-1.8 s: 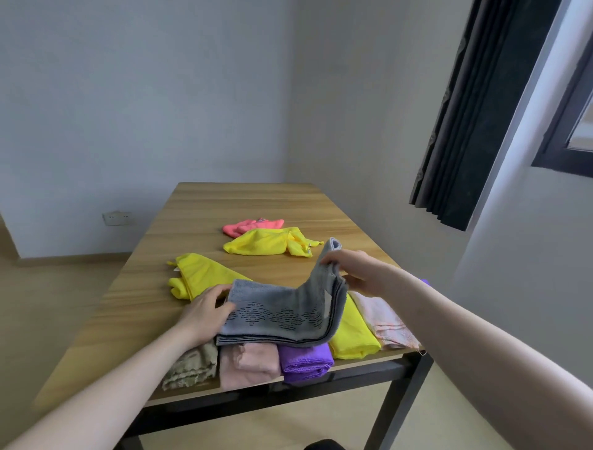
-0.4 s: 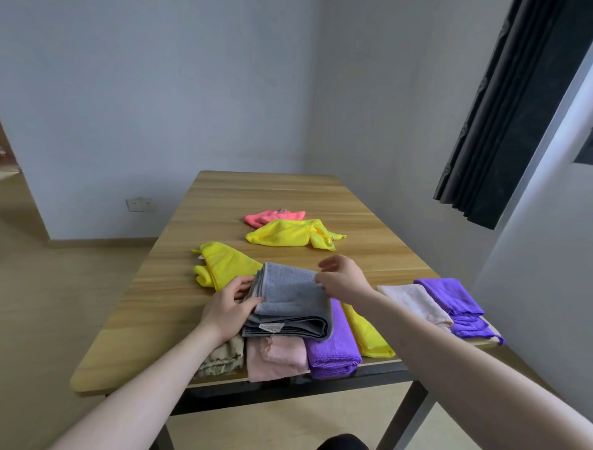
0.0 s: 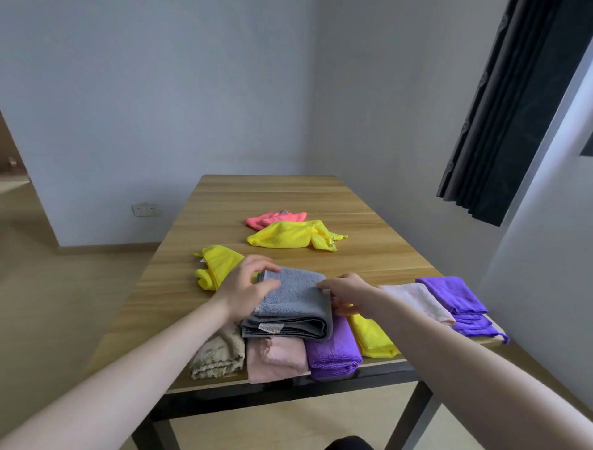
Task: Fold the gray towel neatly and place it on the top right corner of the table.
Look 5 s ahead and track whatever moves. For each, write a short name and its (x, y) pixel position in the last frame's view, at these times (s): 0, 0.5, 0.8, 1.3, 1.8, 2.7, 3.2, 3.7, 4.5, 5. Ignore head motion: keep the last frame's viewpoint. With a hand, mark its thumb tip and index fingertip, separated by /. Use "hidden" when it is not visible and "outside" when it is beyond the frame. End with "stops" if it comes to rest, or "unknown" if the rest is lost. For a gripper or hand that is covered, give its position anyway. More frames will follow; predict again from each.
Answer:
gray towel: (292, 302) (303, 294) (300, 290) (299, 305) (304, 319) (304, 325) (299, 314) (300, 317) (301, 317) (374, 258)
left hand: (276, 283)/(280, 275) (300, 311)/(306, 316) (289, 314)/(299, 313) (278, 311)/(279, 286) (271, 312)/(284, 299) (289, 312)/(296, 287) (286, 316)/(284, 286) (290, 312)/(274, 281) (283, 318)/(260, 287) (345, 242)/(341, 237)
right hand: (316, 285)/(325, 292) (311, 280)/(316, 280) (318, 282)/(312, 270) (327, 297)/(318, 282) (339, 313)/(322, 306) (314, 319)/(310, 291) (305, 320)/(312, 290) (308, 318)/(312, 292) (308, 326)/(308, 306) (374, 275)/(379, 261)

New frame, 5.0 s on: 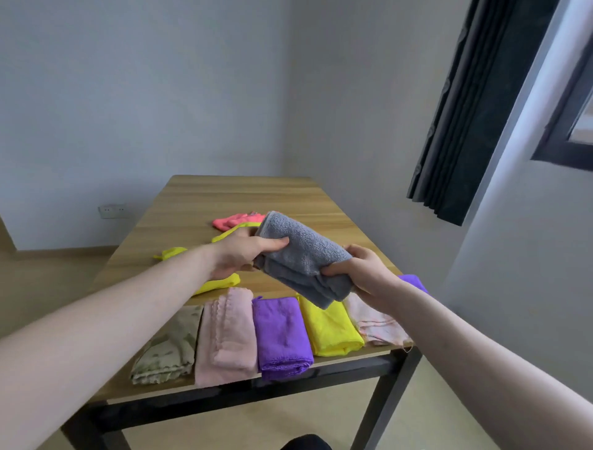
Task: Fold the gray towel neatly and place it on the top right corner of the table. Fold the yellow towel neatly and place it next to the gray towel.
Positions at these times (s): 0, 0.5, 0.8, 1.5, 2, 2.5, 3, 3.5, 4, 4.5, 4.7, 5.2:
gray towel: (302, 258) (380, 233) (373, 247) (368, 246) (367, 243) (368, 244) (375, 252) stops
yellow towel: (211, 280) (211, 280) (211, 280) (211, 280) (211, 280) (211, 280) (211, 280) (199, 266) (222, 258) (238, 229) (246, 236) (252, 237)
left hand: (300, 242)/(298, 238) (323, 263)/(314, 245) (318, 273)/(314, 255) (312, 272)/(309, 257) (302, 270)/(301, 256) (290, 261)/(290, 246) (251, 261)/(252, 247) (185, 289)/(198, 295) (204, 268)/(210, 261) (233, 203)/(232, 190) (245, 204)/(245, 191) (256, 200)/(249, 192)
right hand: (328, 274)/(334, 260) (375, 243)/(382, 237) (369, 259)/(381, 249) (354, 263)/(366, 249) (355, 257)/(362, 242) (363, 265)/(377, 259) (350, 258)/(351, 239) (283, 283)/(283, 258) (319, 273)/(317, 256) (295, 257)/(300, 237) (280, 250)/(293, 228) (259, 262)/(280, 236)

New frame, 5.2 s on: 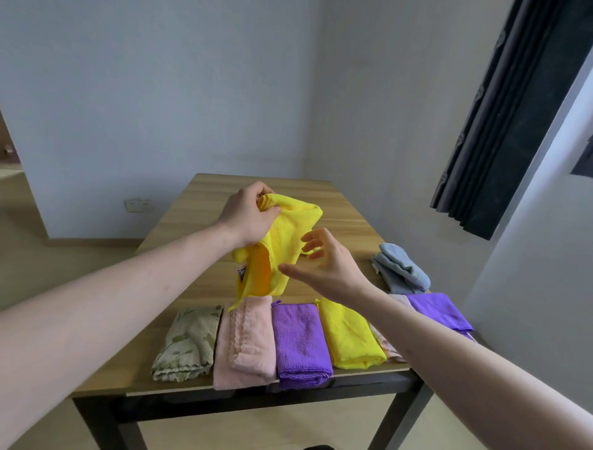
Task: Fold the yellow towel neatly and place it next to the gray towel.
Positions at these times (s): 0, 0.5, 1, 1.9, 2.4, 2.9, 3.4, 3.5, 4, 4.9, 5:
yellow towel: (276, 241) (269, 250) (251, 255) (284, 243) (261, 206) (290, 162) (291, 280) (289, 294) (289, 282) (284, 268) (284, 270)
left hand: (279, 203)/(272, 195) (271, 199)/(253, 202) (256, 213)/(236, 229) (273, 185)/(272, 184) (219, 124)/(230, 120) (228, 90)/(231, 87) (236, 255)/(222, 263) (232, 281)/(228, 283) (232, 251)/(234, 251) (237, 242)/(234, 244) (237, 244)/(234, 245)
right hand: (280, 267)/(302, 241) (325, 214)/(320, 214) (338, 190)/(323, 184) (314, 202)/(315, 192) (347, 174)/(339, 176) (376, 125)/(359, 118) (354, 264)/(365, 270) (359, 284)/(368, 287) (354, 265)/(351, 259) (335, 248)/(339, 248) (335, 250)/(339, 250)

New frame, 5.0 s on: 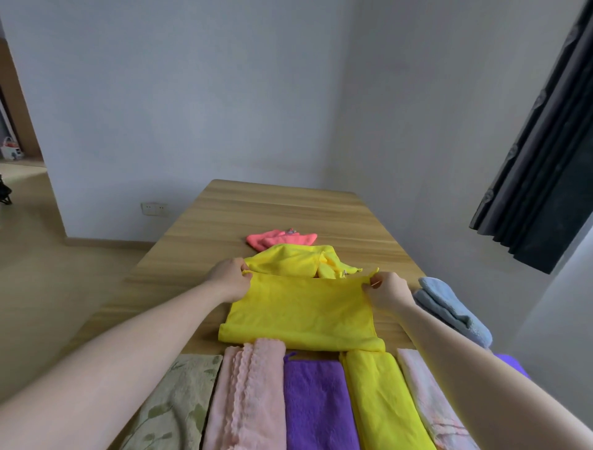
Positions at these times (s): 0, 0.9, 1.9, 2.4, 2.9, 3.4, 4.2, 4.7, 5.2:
yellow towel: (303, 313) (302, 317) (303, 327) (313, 330) (300, 324) (305, 327) (307, 327) (319, 319) (303, 324)
left hand: (248, 271)/(244, 270) (253, 289)/(260, 286) (232, 314)/(239, 311) (264, 315)/(268, 310) (333, 341)/(326, 316) (322, 329)/(316, 308) (274, 333)/(270, 311) (271, 332)/(263, 310) (274, 336)/(263, 313)
right hand: (366, 284)/(370, 284) (360, 301)/(362, 297) (382, 321)/(369, 317) (377, 325)/(365, 324) (343, 336)/(349, 311) (340, 341)/(349, 314) (354, 334)/(374, 323) (364, 300)/(375, 304) (320, 288)/(332, 273)

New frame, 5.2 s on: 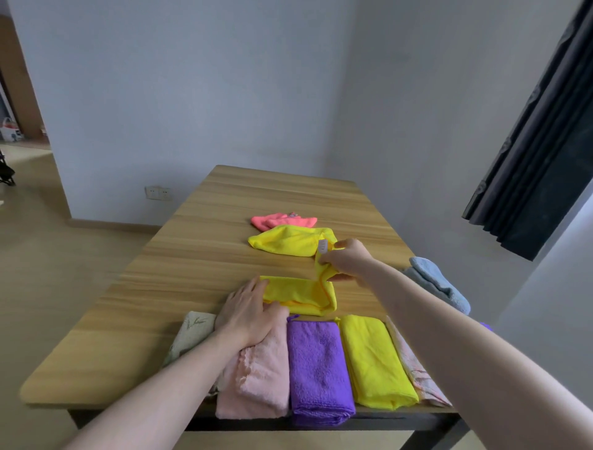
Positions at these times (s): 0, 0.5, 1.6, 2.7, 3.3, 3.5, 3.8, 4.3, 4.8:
yellow towel: (304, 291) (293, 295) (294, 291) (374, 286) (366, 284) (366, 281) (372, 273) (371, 282) (367, 282)
right hand: (320, 260)/(331, 248) (283, 280)/(286, 273) (306, 288)/(322, 295) (390, 290)/(412, 280) (369, 302)/(374, 285) (380, 297)/(380, 288) (389, 285)/(388, 279) (372, 293)/(374, 289) (369, 282)/(376, 284)

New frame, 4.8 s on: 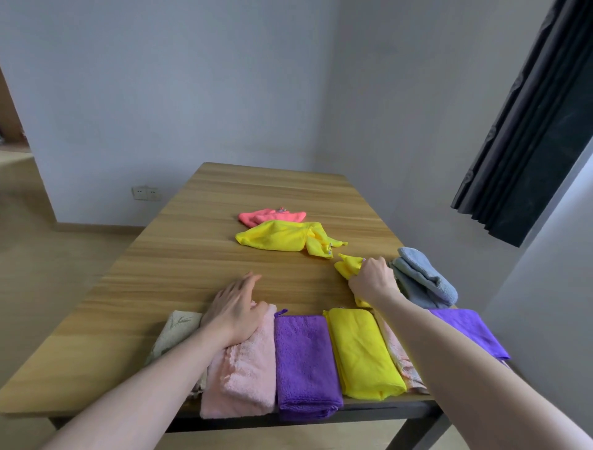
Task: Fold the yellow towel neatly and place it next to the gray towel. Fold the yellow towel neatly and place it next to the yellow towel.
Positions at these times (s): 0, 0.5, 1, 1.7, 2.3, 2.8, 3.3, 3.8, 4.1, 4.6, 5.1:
yellow towel: (356, 275) (370, 276) (372, 282) stops
yellow towel: (289, 237) (289, 237) (289, 237) (289, 237) (307, 229) (300, 236) (296, 230) (280, 246) (292, 249) (293, 243) (280, 232)
left hand: (264, 299)/(260, 274) (267, 301)/(261, 276) (296, 273)/(292, 256) (315, 262)/(312, 246) (300, 205)/(304, 196) (305, 175)/(313, 158) (295, 137)/(295, 155) (320, 133)/(309, 148) (330, 162)/(308, 165) (288, 169)/(284, 170) (253, 179)/(231, 170)
right hand: (358, 274)/(365, 276) (351, 288)/(350, 266) (341, 291)/(347, 269) (344, 290)/(349, 269) (348, 289)/(352, 265) (335, 238)/(337, 219) (314, 238)/(321, 235) (321, 197)/(328, 193) (344, 178)/(348, 193) (349, 192)/(349, 189) (369, 159)/(375, 173)

